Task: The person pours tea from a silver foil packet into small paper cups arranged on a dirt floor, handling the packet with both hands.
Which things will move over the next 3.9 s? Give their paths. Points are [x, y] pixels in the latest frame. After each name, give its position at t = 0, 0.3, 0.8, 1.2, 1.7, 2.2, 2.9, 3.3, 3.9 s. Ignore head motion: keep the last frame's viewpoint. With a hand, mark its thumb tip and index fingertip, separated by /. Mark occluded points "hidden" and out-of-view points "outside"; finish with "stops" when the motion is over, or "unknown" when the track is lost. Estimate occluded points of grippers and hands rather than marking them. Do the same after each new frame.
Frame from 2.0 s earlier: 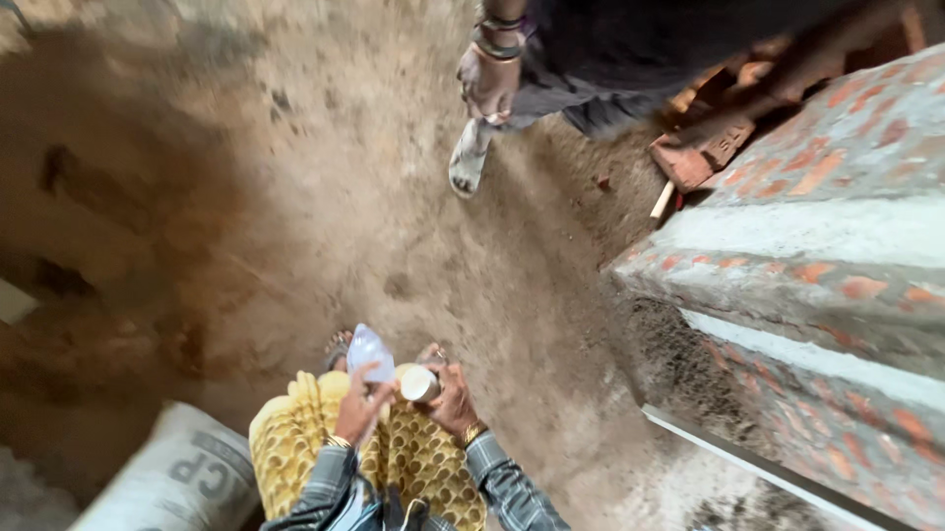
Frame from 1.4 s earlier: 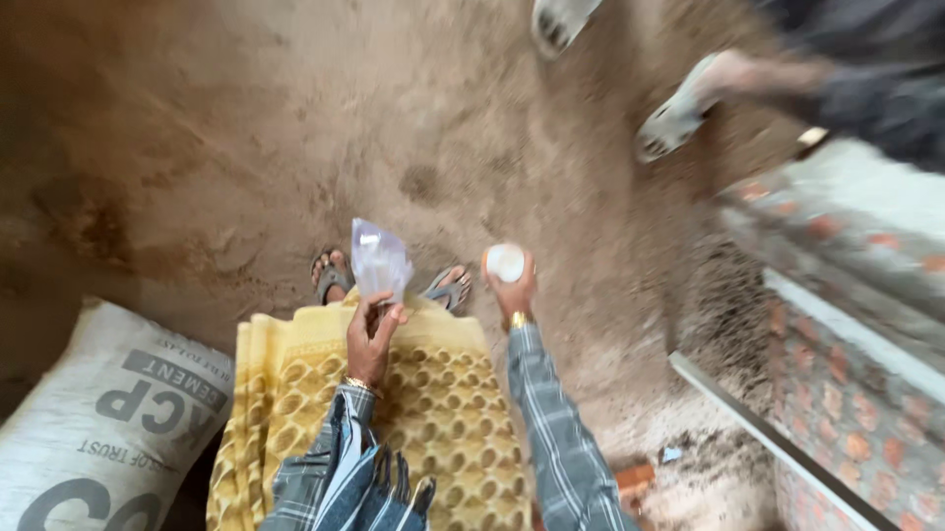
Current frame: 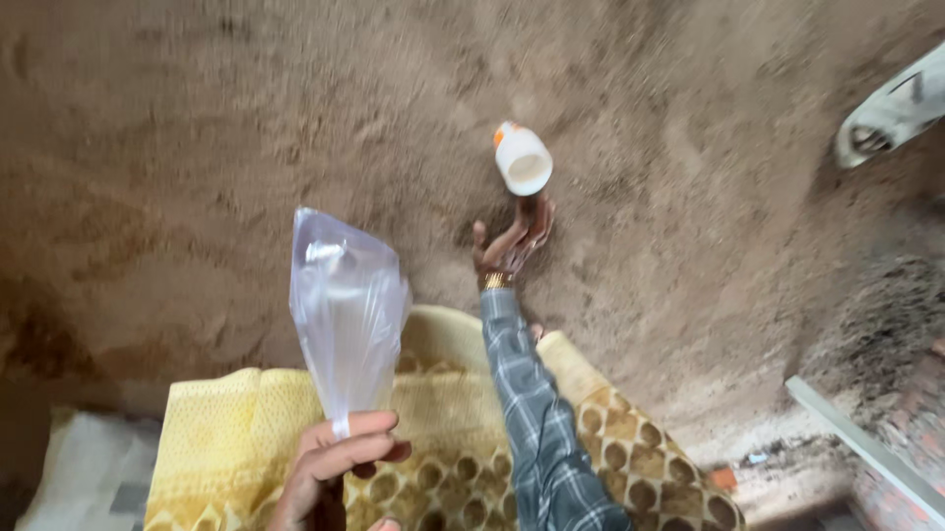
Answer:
translucent plastic bag: [347, 310] [392, 280] [497, 149] hidden hidden hidden outside outside [527, 462]
left hand: [396, 513]/[374, 442] [455, 476]/[436, 415] [470, 257]/[457, 187] unknown
right hand: [467, 220]/[524, 202] [470, 228]/[520, 210] [469, 225]/[513, 205] [458, 200]/[510, 182] [433, 211]/[486, 188] [429, 231]/[470, 202] [439, 210]/[471, 170] [562, 194]/[644, 139] [530, 155]/[536, 140]

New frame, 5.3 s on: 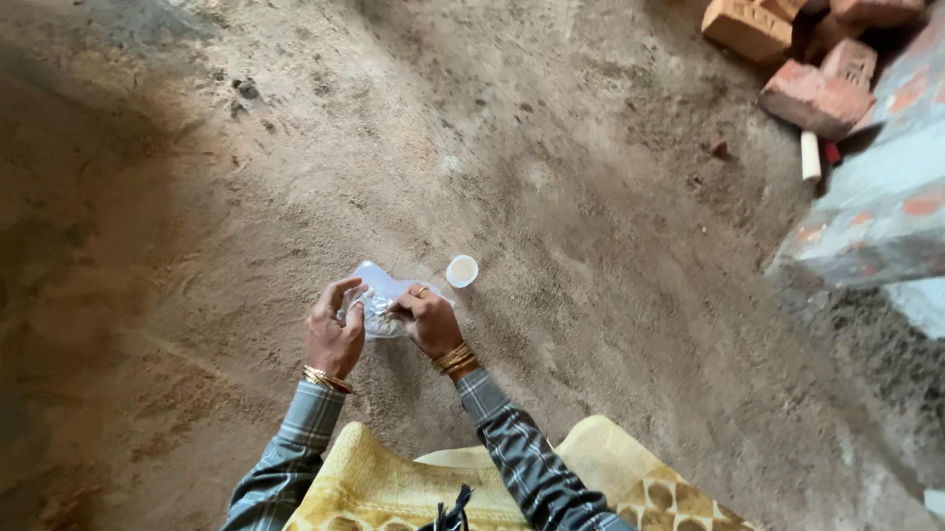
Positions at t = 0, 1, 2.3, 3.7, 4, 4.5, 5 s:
translucent plastic bag: [384, 301] [288, 330] [329, 387] stops
silver foil packet: [384, 314] [409, 296] [446, 291] [524, 217] [522, 208] [501, 228] [537, 203]
left hand: [354, 303]/[355, 281] [240, 321]/[229, 307] [443, 252]/[465, 201] [569, 162]/[596, 110] [550, 156]/[571, 97] [538, 168]/[552, 120] [556, 156]/[559, 116]
right hand: [390, 313]/[398, 308] [421, 288]/[421, 284] [457, 244]/[466, 225] [560, 178]/[567, 170] [569, 193]/[572, 193] [527, 194]/[536, 183] [506, 193]/[526, 183]

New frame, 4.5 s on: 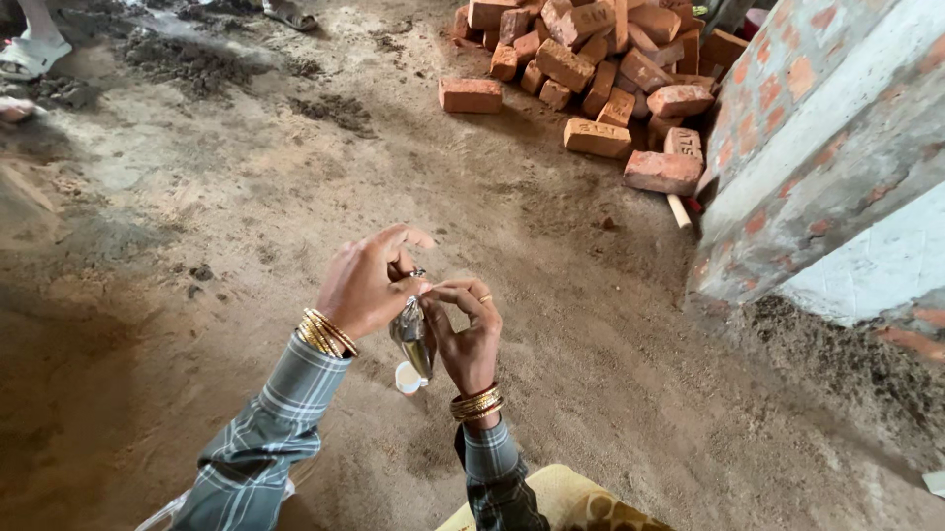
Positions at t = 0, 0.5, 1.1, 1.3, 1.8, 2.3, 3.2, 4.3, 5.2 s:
silver foil packet: [413, 333] [437, 306] [401, 378] [403, 380] [401, 357] [387, 358] [401, 354] [419, 335] [408, 336]
left hand: [426, 280]/[425, 246] [438, 269]/[429, 242] [422, 329]/[445, 312] [419, 343]/[442, 329] [415, 317]/[439, 304] [395, 320]/[420, 308] [408, 320]/[430, 280] [425, 292]/[434, 259] [415, 292]/[428, 265]
right hand: [426, 302]/[430, 291] [413, 306]/[423, 294] [432, 331]/[416, 313] [427, 356]/[411, 310] [425, 339]/[423, 320] [416, 331]/[412, 313] [425, 336]/[419, 320] [441, 301]/[439, 296] [436, 306]/[438, 305]

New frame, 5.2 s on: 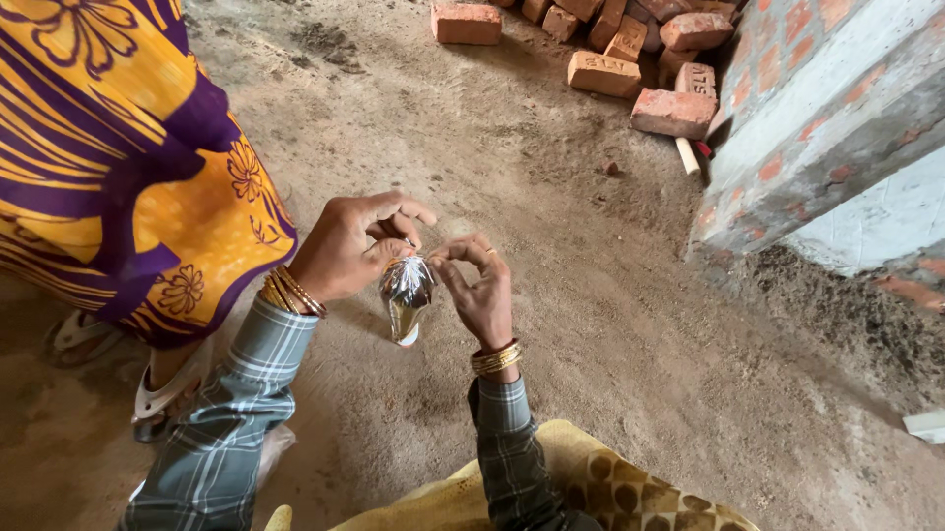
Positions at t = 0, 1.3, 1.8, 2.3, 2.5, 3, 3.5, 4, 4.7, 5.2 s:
silver foil packet: [406, 292] [431, 264] [416, 345] [370, 255] [392, 334] [371, 259] [439, 275] [432, 330] [410, 276] [420, 284]
left hand: [413, 247]/[427, 217] [413, 221]/[417, 210] [425, 299]/[425, 289] [378, 229]/[385, 213] [404, 282]/[409, 268] [379, 233]/[387, 219] [405, 226]/[406, 218] [412, 262]/[415, 247] [405, 241]/[399, 216] [423, 272]/[413, 238]
right hand: [436, 260]/[438, 258] [396, 294]/[389, 289] [421, 282]/[415, 266] [410, 277]/[405, 282] [423, 252]/[420, 249] [409, 288]/[405, 290] [339, 323]/[332, 323] [426, 252]/[427, 254] [416, 282]/[427, 255] [435, 270]/[435, 258]

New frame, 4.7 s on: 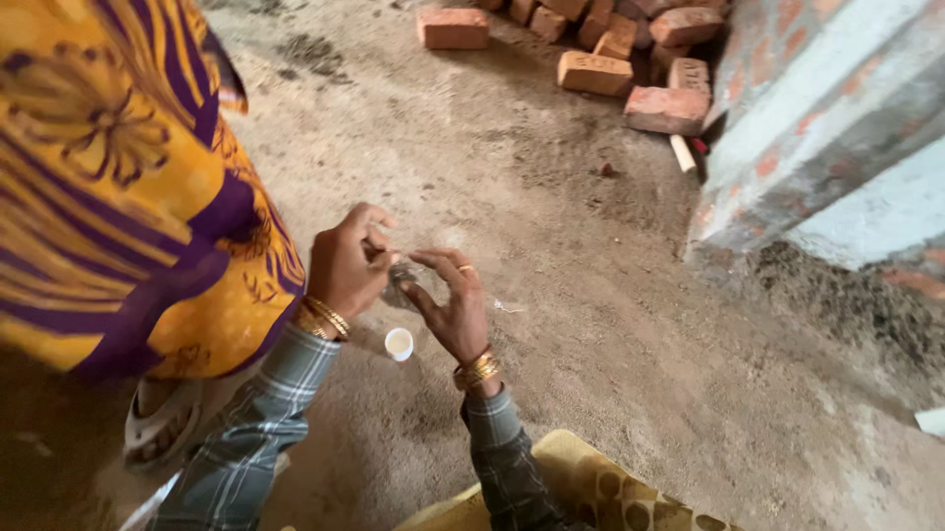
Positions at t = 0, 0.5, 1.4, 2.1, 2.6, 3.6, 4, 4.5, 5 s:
silver foil packet: [402, 283] [412, 290] [433, 297] [441, 299] [432, 303] [440, 311] [450, 321] [455, 331] [459, 334]
small paper cup: [399, 344] [399, 344] [399, 344] [399, 344] [399, 344] [399, 344] [390, 350] [397, 363] [371, 358]
left hand: [396, 248]/[389, 222] [415, 279]/[404, 245] [416, 273]/[417, 263] [405, 276]/[408, 250] [406, 285]/[409, 256] [358, 265]/[363, 235] [385, 377]/[396, 328] [393, 369]/[396, 347] [377, 367]/[366, 340]
right hand: [408, 288]/[419, 260] [427, 276]/[427, 264] [456, 274]/[458, 267] [459, 278]/[461, 274] [448, 282]/[449, 280] [459, 292]/[463, 287] [467, 304]/[467, 300] [466, 311]/[472, 309] [476, 318]/[477, 310]

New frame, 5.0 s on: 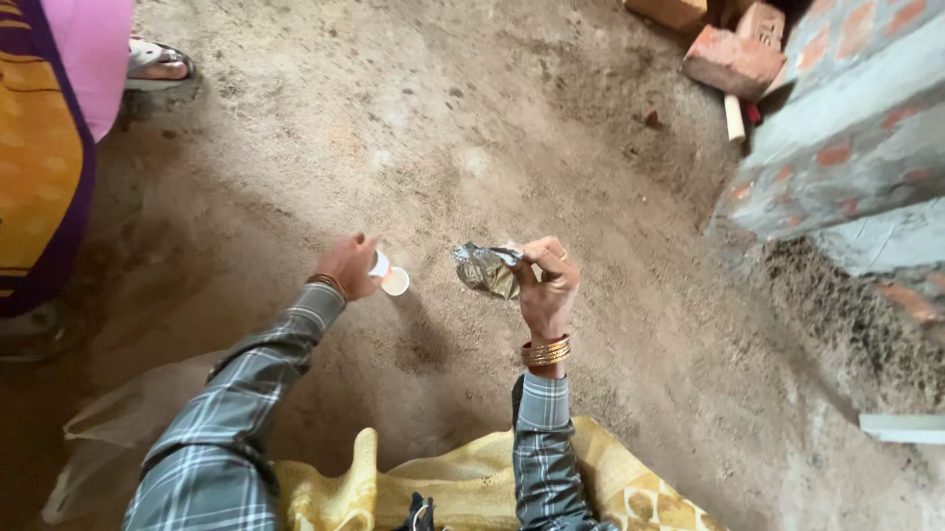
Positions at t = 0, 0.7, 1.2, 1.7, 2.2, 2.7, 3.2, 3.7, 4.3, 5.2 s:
silver foil packet: [489, 270] [497, 267] [495, 265] [489, 272] [498, 268] [498, 270] [496, 271] [499, 292] [488, 293] [488, 290]
small paper cup: [378, 264] [346, 268] [338, 289] [346, 313] [379, 323] [373, 365] [361, 392] stops
small paper cup: hidden hidden hidden hidden [337, 314] [337, 314] [337, 314] [348, 291] [360, 268] [333, 320]
left hand: [383, 276]/[374, 244] [350, 283]/[337, 253] [350, 317]/[331, 271] [356, 336]/[345, 290] [385, 346]/[384, 306] [378, 376]/[376, 344] [367, 358]/[354, 323] [364, 286]/[359, 261] [362, 281]/[353, 261] [390, 316]/[391, 306]
right hand: [511, 256]/[515, 250] [518, 255]/[522, 252] [516, 252]/[519, 250] [507, 257]/[512, 252] [518, 256]/[519, 249] [517, 256]/[520, 254] [520, 258]/[522, 258] [516, 281]/[517, 277] [507, 281]/[510, 281] [504, 282]/[506, 275]

